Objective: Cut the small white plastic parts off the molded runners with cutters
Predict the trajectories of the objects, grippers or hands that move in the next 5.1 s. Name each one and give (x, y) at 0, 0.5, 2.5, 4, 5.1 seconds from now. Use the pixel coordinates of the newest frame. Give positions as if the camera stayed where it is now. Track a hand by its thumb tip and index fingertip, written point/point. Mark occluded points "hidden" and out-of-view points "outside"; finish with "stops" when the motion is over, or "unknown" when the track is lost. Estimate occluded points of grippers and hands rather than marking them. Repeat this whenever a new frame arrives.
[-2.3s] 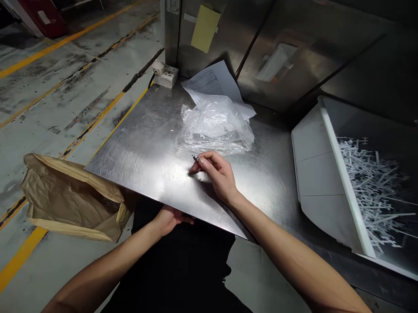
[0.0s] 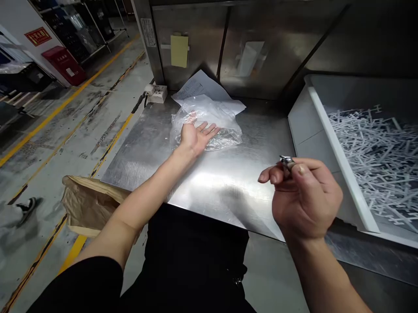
small metal cutters: (286, 163) (253, 142) hidden (231, 149) (228, 153)
white plastic molded runner: hidden hidden outside (222, 160) (222, 162)
left hand: (197, 116)/(199, 114) (194, 143)/(207, 142) outside (221, 161)/(221, 165) (220, 161)/(225, 164)
right hand: (294, 162)/(287, 165) (254, 140)/(252, 145) (245, 129)/(244, 123) (230, 152)/(228, 149) (232, 156)/(226, 153)

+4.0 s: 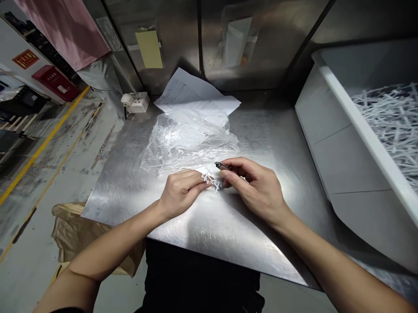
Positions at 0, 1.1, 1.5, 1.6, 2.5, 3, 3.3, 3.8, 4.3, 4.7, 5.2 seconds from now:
small metal cutters: (221, 166) (217, 173) (214, 170) (215, 169) (210, 172) (210, 172) (211, 170) (219, 165) (216, 171) stops
white plastic molded runner: (212, 180) (212, 184) (212, 180) (212, 178) (211, 179) (212, 181) (213, 179) (201, 173) (202, 170) stops
left hand: (210, 182)/(212, 186) (209, 183)/(216, 185) (208, 180)/(212, 184) (209, 180)/(210, 184) (208, 177)/(209, 181) (208, 178)/(210, 182) (210, 178)/(210, 178) (201, 173)/(207, 176) (202, 170)/(205, 175) (202, 170)/(206, 173) (201, 170)/(202, 169)
right hand: (220, 170)/(219, 165) (222, 177)/(214, 173) (219, 173)/(213, 171) (218, 172)/(213, 170) (213, 175)/(208, 173) (214, 174)/(208, 173) (213, 172)/(209, 172) (221, 168)/(218, 166) (221, 173)/(216, 171) stops

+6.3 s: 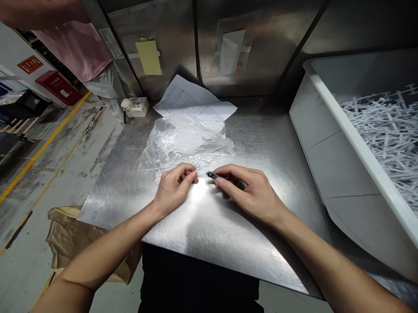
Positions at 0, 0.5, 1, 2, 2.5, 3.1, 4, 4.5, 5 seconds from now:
small metal cutters: (212, 176) (212, 176) (212, 175) (212, 180) (213, 182) (216, 185) (215, 187) (214, 184) (213, 177)
right hand: (215, 178)/(211, 177) (216, 179)/(212, 177) (215, 178)/(212, 179) (217, 184)/(209, 181) (219, 185)/(210, 182) (223, 188)/(212, 185) (225, 191)/(215, 183) (221, 188)/(214, 182) (217, 179)/(212, 178)

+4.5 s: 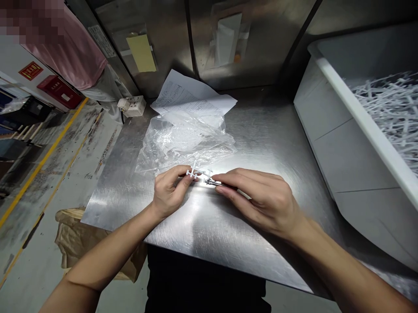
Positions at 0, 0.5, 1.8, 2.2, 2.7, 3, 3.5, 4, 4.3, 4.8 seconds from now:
small metal cutters: (213, 183) (213, 175) (215, 173) (215, 173) (215, 174) (215, 173) (215, 173) (217, 168) (213, 175) (214, 176)
white plastic molded runner: (198, 174) (202, 170) (210, 182) (210, 183) (211, 185) (211, 185) (211, 185) (214, 179) (212, 183) (213, 184)
left hand: (192, 174)/(198, 173) (197, 174)/(201, 170) (201, 184)/(212, 186) (200, 186)/(212, 190) (200, 186)/(214, 189) (201, 186)/(211, 192) (201, 186)/(211, 190) (205, 183)/(212, 183) (204, 184)/(211, 186) (204, 185)/(211, 188)
right hand: (221, 187)/(212, 181) (216, 177)/(212, 176) (220, 178)/(216, 173) (221, 178)/(217, 173) (221, 178)/(217, 173) (221, 179)/(216, 174) (222, 177)/(217, 173) (221, 171)/(218, 173) (218, 178)/(214, 177) (218, 179)/(214, 178)

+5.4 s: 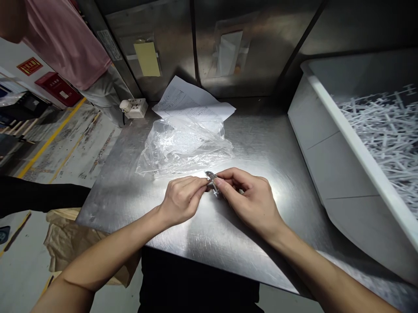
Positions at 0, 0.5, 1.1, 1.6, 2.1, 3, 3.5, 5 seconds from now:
small metal cutters: (212, 177) (212, 173) (214, 177) (212, 176) (211, 175) (210, 180) (213, 175) (225, 157)
white plastic molded runner: (213, 187) (212, 184) (201, 176) (200, 176) (201, 176) (199, 174) (200, 174) hidden
left hand: (204, 186)/(212, 186) (206, 185)/(211, 183) (198, 177)/(201, 179) (197, 178)/(201, 183) (198, 176)/(201, 183) (197, 176)/(201, 182) (200, 174)/(201, 176) (74, 250)/(81, 244)
right hand: (214, 178)/(212, 182) (214, 172)/(215, 179) (220, 178)/(216, 178) (218, 177)/(214, 177) (217, 176)/(213, 178) (215, 182)/(211, 181) (218, 176)/(214, 178) (231, 164)/(228, 159)

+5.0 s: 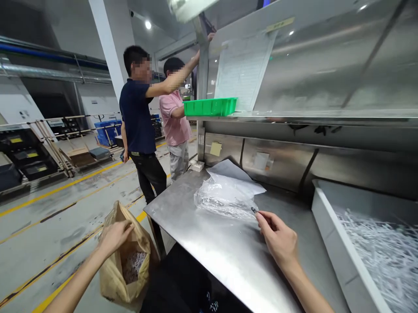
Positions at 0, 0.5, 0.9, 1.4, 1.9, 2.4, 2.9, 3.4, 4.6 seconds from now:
small metal cutters: (255, 211) (256, 208) (257, 214) (253, 217) (248, 221) (243, 221) stops
white plastic molded runner: hidden hidden outside (330, 213) (236, 224) (234, 226) (235, 227) (240, 226) (236, 227)
left hand: (132, 225)/(132, 226) (410, 242)/outside outside (321, 216)/(303, 219) (234, 222)/(233, 230) (231, 225)/(225, 233) (233, 227)/(226, 233) (236, 229)/(235, 231) (233, 227)/(230, 233)
right hand: (257, 214)/(257, 217) (254, 207)/(258, 202) (251, 210)/(253, 210) unknown

